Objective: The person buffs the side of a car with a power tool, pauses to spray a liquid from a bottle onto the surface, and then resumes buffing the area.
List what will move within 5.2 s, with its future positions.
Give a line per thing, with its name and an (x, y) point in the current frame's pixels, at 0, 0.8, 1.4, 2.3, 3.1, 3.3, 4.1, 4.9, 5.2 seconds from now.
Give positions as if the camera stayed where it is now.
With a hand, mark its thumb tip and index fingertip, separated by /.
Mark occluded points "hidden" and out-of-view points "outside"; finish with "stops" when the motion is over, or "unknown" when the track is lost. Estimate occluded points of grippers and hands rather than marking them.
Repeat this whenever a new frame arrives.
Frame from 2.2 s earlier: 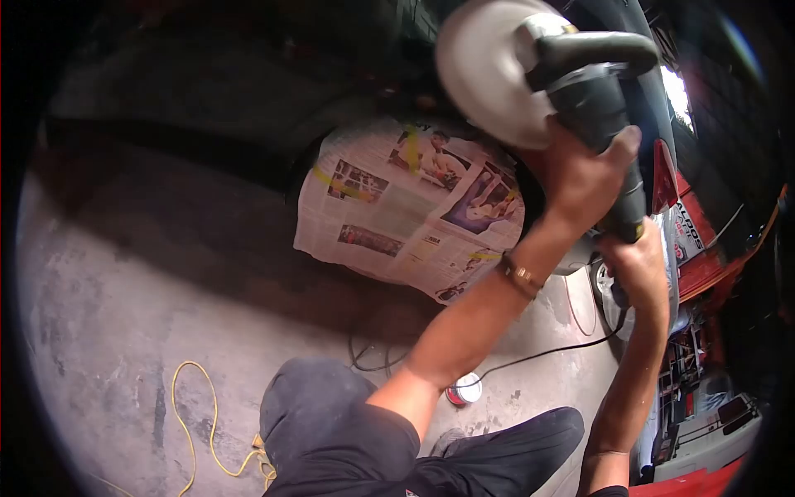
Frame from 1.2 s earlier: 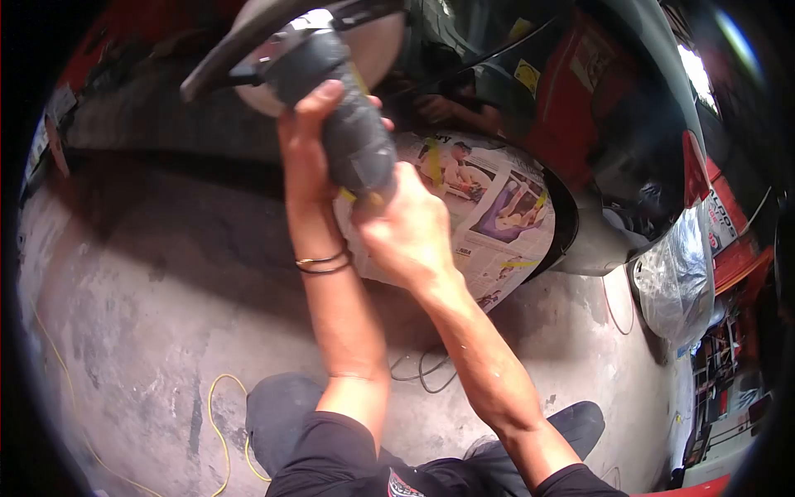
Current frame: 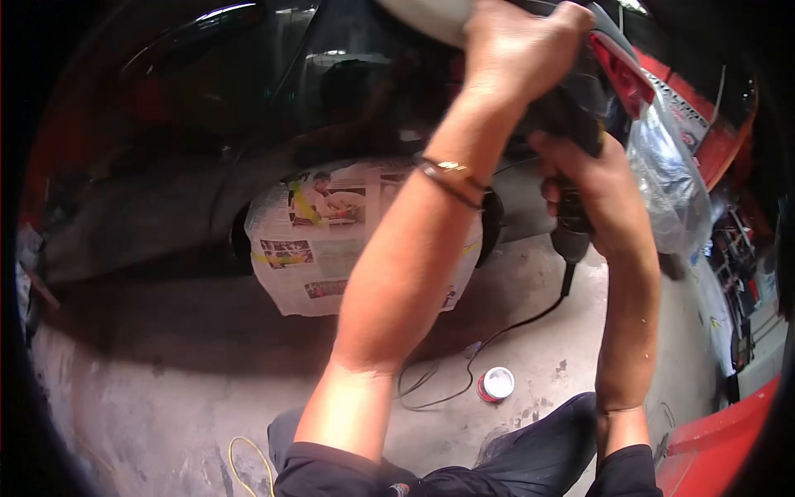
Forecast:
left hand: (587, 20)/(567, 44) (432, 99)/(437, 115) (624, 201)/(600, 164) (515, 61)/(512, 76) (608, 131)/(581, 119) (496, 80)/(489, 91) (500, 467)/(474, 471) outside/(479, 493) (490, 489)/(482, 481)
right hand: (535, 142)/(541, 153) (459, 223)/(467, 197) (550, 223)/(550, 225) (539, 181)/(537, 160) (557, 214)/(557, 194) (505, 199)/(512, 175) (560, 243)/(562, 239) (544, 249)/(545, 241) (538, 248)/(540, 241)

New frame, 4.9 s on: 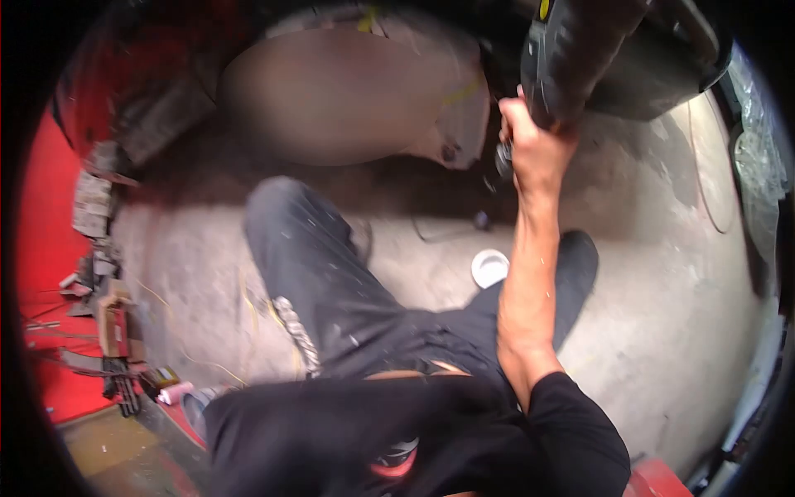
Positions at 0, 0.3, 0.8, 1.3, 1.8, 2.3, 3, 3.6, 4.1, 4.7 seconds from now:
left hand: (348, 381)/(355, 372) (358, 373)/(365, 361) (434, 348)/(446, 336) (269, 359)/(290, 347) (677, 88)/(639, 34) (746, 122)/(699, 66) (703, 58)/(665, 8) (683, 139)/(673, 90) (483, 88)/(493, 65) (543, 155)/(533, 106)
right hand: (508, 103)/(516, 92) (503, 101)/(513, 92) (538, 103)/(542, 98) (507, 119)/(509, 121) (565, 108)/(579, 97) (656, 147)/(649, 148) (591, 105)/(602, 102) (609, 125)/(605, 122) (408, 104)/(435, 91) (468, 136)/(483, 127)

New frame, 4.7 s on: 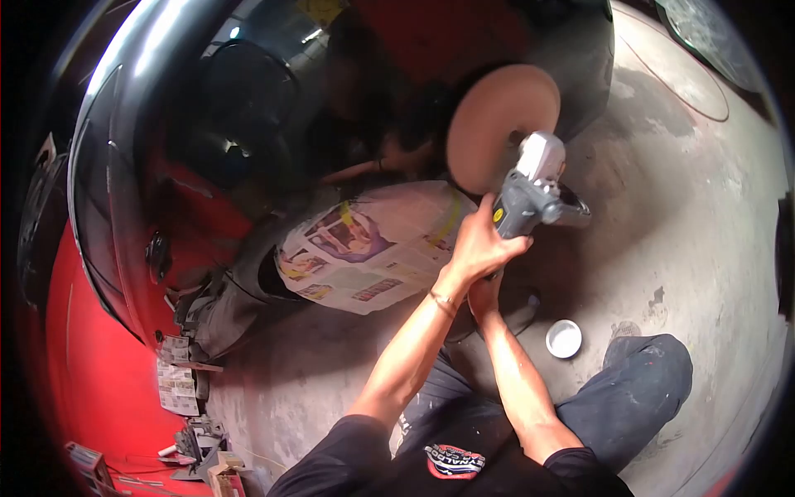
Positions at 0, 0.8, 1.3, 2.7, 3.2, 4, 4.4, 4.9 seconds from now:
left hand: (527, 241)/(499, 201) (397, 131)/(373, 102) (287, 199)/(302, 168) (463, 260)/(458, 236) (553, 155)/(504, 125) (207, 182)/(227, 148) (223, 290)/(249, 258) (250, 277)/(274, 244)
right hand: (473, 253)/(481, 234) (401, 209)/(413, 189) (368, 238)/(370, 209) (469, 284)/(476, 246) (509, 218)/(517, 197) (331, 253)/(341, 232) (324, 318)/(328, 282) (334, 304)/(332, 277)

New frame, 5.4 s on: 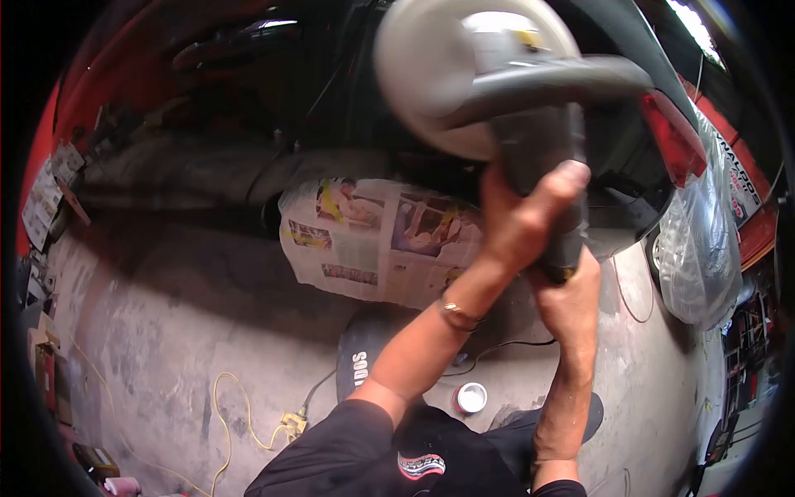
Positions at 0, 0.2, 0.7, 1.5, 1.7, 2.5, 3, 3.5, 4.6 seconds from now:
left hand: (574, 173)/(559, 158) (606, 245)/(578, 203) (335, 244)/(378, 234) (549, 286)/(544, 266) (542, 256)/(540, 242) (537, 278)/(527, 245) (428, 304)/(422, 271) (564, 303)/(550, 265) (408, 293)/(388, 266)
right hand: (531, 262)/(543, 244) (526, 292)/(532, 286) (407, 331)/(419, 300) (526, 343)/(538, 317) (518, 315)/(534, 293) (464, 304)/(479, 289) (391, 325)/(408, 302) (501, 310)/(501, 297) (371, 306)/(380, 290)

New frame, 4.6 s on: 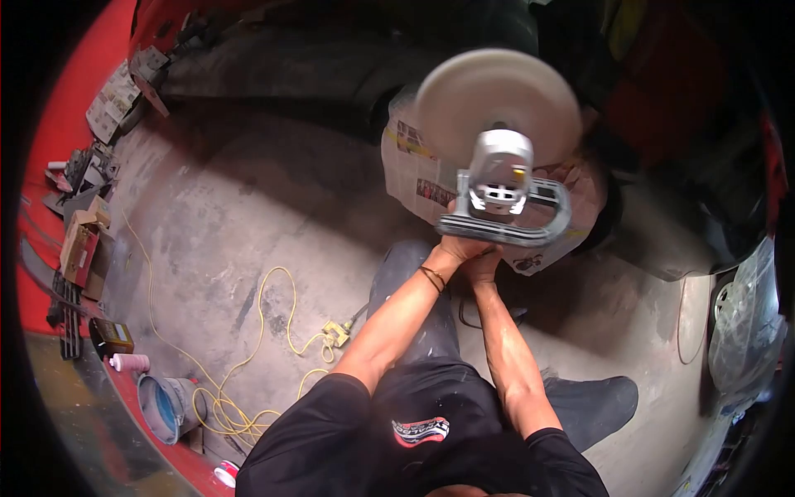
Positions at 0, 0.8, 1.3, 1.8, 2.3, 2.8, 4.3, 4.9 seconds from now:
left hand: (509, 229)/(497, 193) (326, 153)/(351, 151) (325, 63)/(371, 67) (676, 86)/(655, 88) (713, 178)/(682, 134) (668, 164)/(646, 146) (696, 264)/(693, 217) (555, 223)/(550, 195)
right hand: (462, 233)/(475, 220) (386, 200)/(396, 182) (414, 155)/(431, 131) (617, 218)/(636, 207) (606, 227)/(625, 218) (576, 257)/(596, 239) (608, 243)/(615, 241) (508, 247)/(530, 234)

